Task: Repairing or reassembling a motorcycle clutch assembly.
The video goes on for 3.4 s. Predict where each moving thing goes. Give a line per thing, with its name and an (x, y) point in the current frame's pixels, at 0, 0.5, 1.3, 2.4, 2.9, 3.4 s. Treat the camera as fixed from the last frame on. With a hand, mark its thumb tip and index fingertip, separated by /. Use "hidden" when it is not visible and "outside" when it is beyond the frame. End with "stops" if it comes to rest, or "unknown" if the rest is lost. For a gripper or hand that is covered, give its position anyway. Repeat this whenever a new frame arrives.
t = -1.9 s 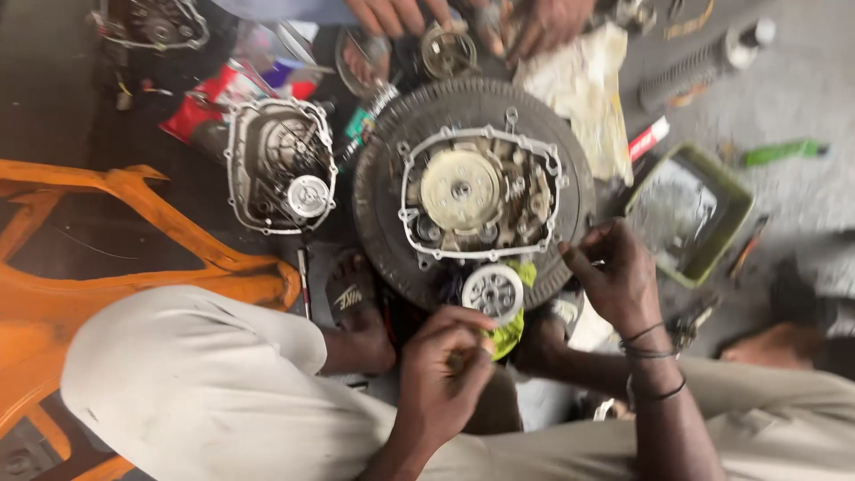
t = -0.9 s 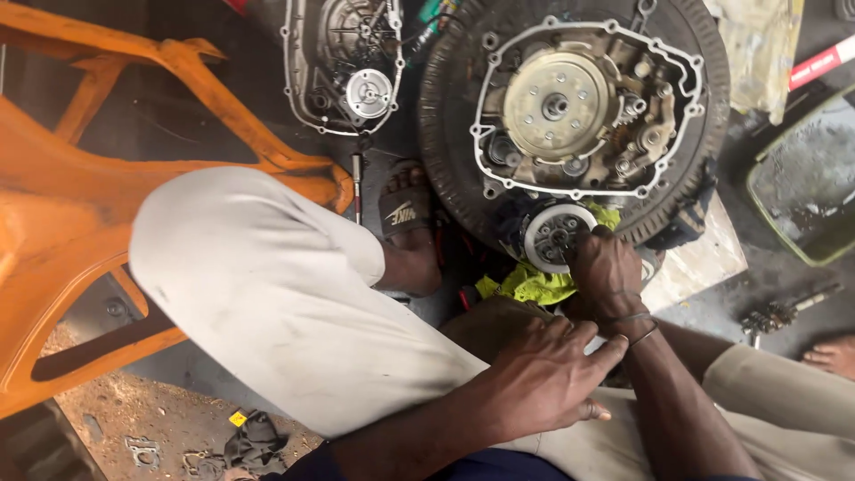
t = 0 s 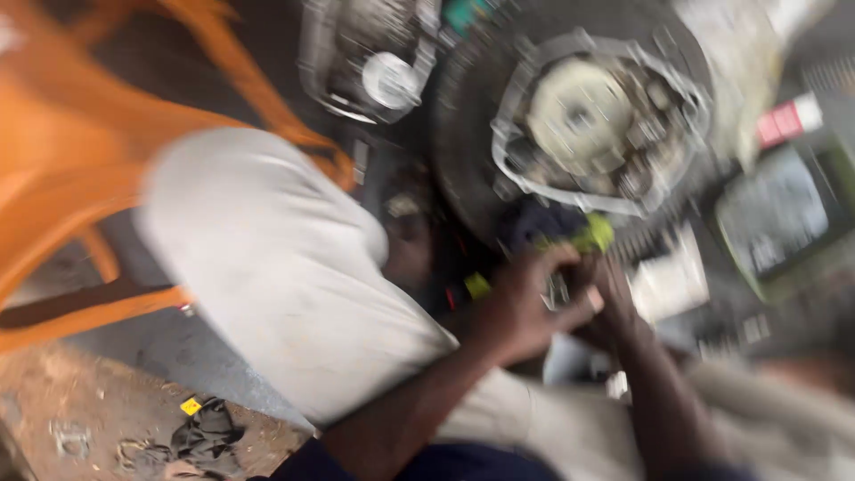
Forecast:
round silver clutch hub and plate assembly: (561, 281) (606, 301) (629, 306) (691, 299) (683, 317) (661, 230)
left hand: (596, 298)/(574, 249) (622, 318)/(604, 266) (624, 329)/(606, 281) (585, 279)/(564, 251) (569, 292)/(551, 262) (556, 289)/(548, 261)
right hand: (563, 286)/(567, 266) (579, 291)/(578, 268) (575, 285)/(574, 266) (629, 278)/(631, 267) (623, 249)/(614, 244) (591, 262)/(595, 237)

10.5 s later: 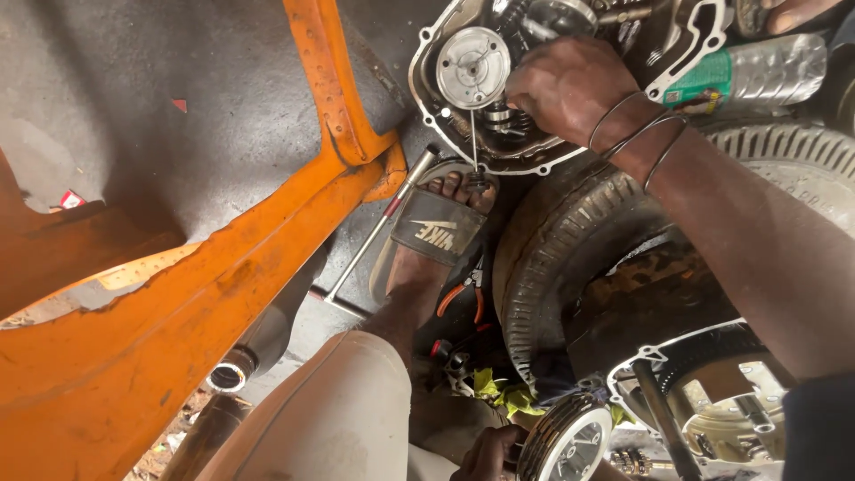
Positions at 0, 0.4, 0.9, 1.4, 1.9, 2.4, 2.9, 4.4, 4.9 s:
round silver clutch hub and plate assembly: (568, 444) (574, 439) (564, 447) (563, 432) (562, 441) (574, 480) outside outside outside
left hand: (525, 449)/(514, 432) (533, 449)/(519, 429) (528, 454)/(515, 432) (516, 442)/(506, 423) (527, 458)/(511, 431) outside/(531, 441) outside outside outside
right hand: (519, 101)/(514, 98) (519, 100)/(516, 96) (608, 131)/(574, 133) (531, 140)/(516, 132) (524, 152)/(497, 150) outside outside outside outside

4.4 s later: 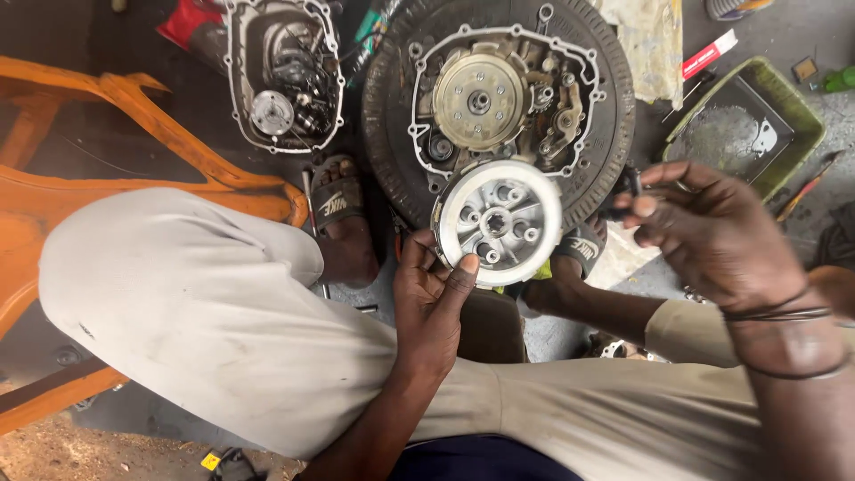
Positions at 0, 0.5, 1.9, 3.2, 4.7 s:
round silver clutch hub and plate assembly: (497, 223) (583, 155) (599, 163) (590, 161) (556, 158)
small steel bolt: (615, 214) (690, 153) (634, 159) (626, 152) (590, 136)
small steel bolt: (633, 182) (730, 153) hidden hidden (617, 188)
left hand: (472, 262)/(455, 233) (553, 198)/(531, 163) (583, 208)/(553, 173) (579, 207)/(548, 179) (547, 197)/(517, 174)
right hand: (648, 206)/(639, 181) (708, 164)/(692, 144) (648, 157)/(663, 152) (630, 166)/(647, 155) (609, 210)/(618, 175)

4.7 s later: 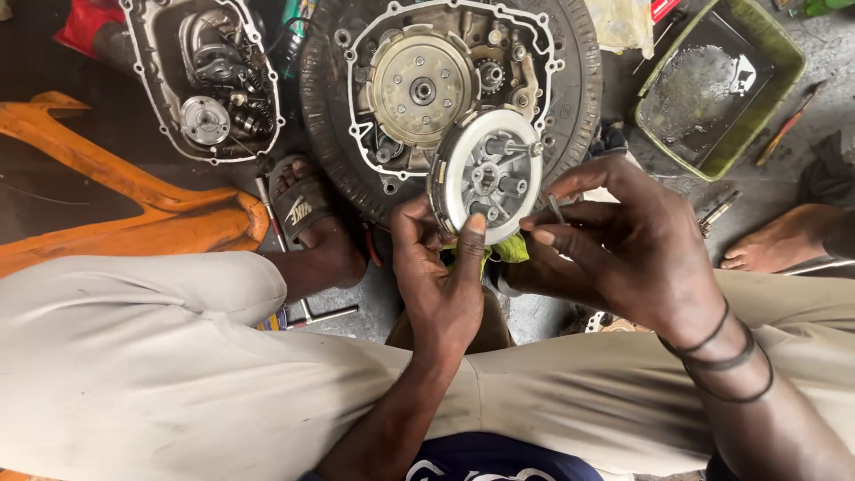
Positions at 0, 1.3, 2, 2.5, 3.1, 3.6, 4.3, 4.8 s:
small steel bolt: (522, 148) (528, 149) (516, 160) (509, 166) (513, 156) (516, 146) stops
small steel bolt: (554, 210) (510, 207) hidden hidden hidden (500, 217) (498, 215) (506, 218)
right hand: (548, 235)/(553, 196) (514, 214)/(530, 208) (519, 237)/(517, 204) (503, 232)/(520, 220) (513, 224)/(510, 208) (533, 238)/(504, 203) (508, 219)/(524, 214) (523, 238)/(511, 208)

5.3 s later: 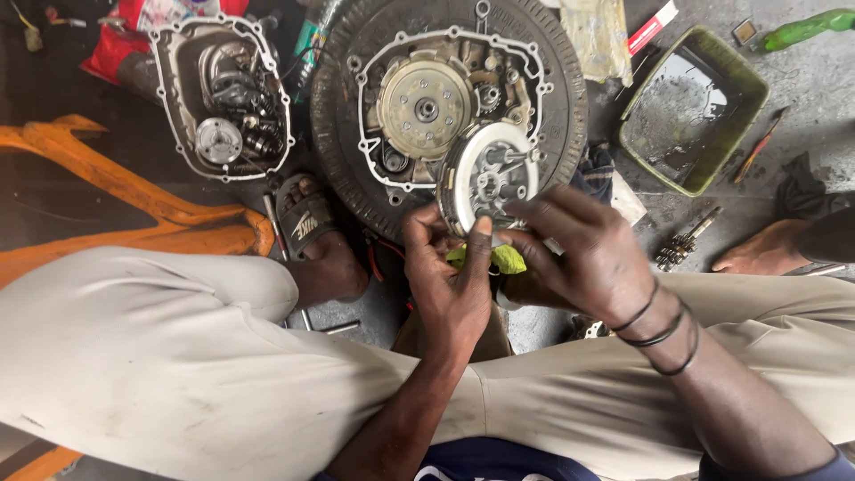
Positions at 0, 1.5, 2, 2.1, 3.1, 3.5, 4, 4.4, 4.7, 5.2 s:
round silver clutch hub and plate assembly: (489, 179) (502, 168) (485, 177) (498, 190) (540, 204) (542, 217) (541, 219) (550, 201) (612, 159) (648, 169)
small steel bolt: (508, 208) hidden hidden hidden (535, 240) (536, 251) (538, 251) hidden hidden hidden
left hand: (489, 228)/(458, 208) (487, 200)/(468, 190) (466, 213)/(444, 189) (477, 222)/(454, 198) (517, 236)/(494, 209) (516, 244)/(497, 217) (517, 241)/(497, 216) (520, 228)/(498, 201) (561, 189)/(538, 149) (624, 184)/(606, 165)
right hand: (508, 236)/(519, 214) (513, 212)/(516, 206) (511, 227)/(528, 208) (516, 230)/(537, 224) (564, 198)/(587, 187) (571, 200)/(591, 202) (559, 200)/(583, 208) (581, 186)/(607, 200) (655, 129)/(679, 167) (739, 122)/(765, 114)

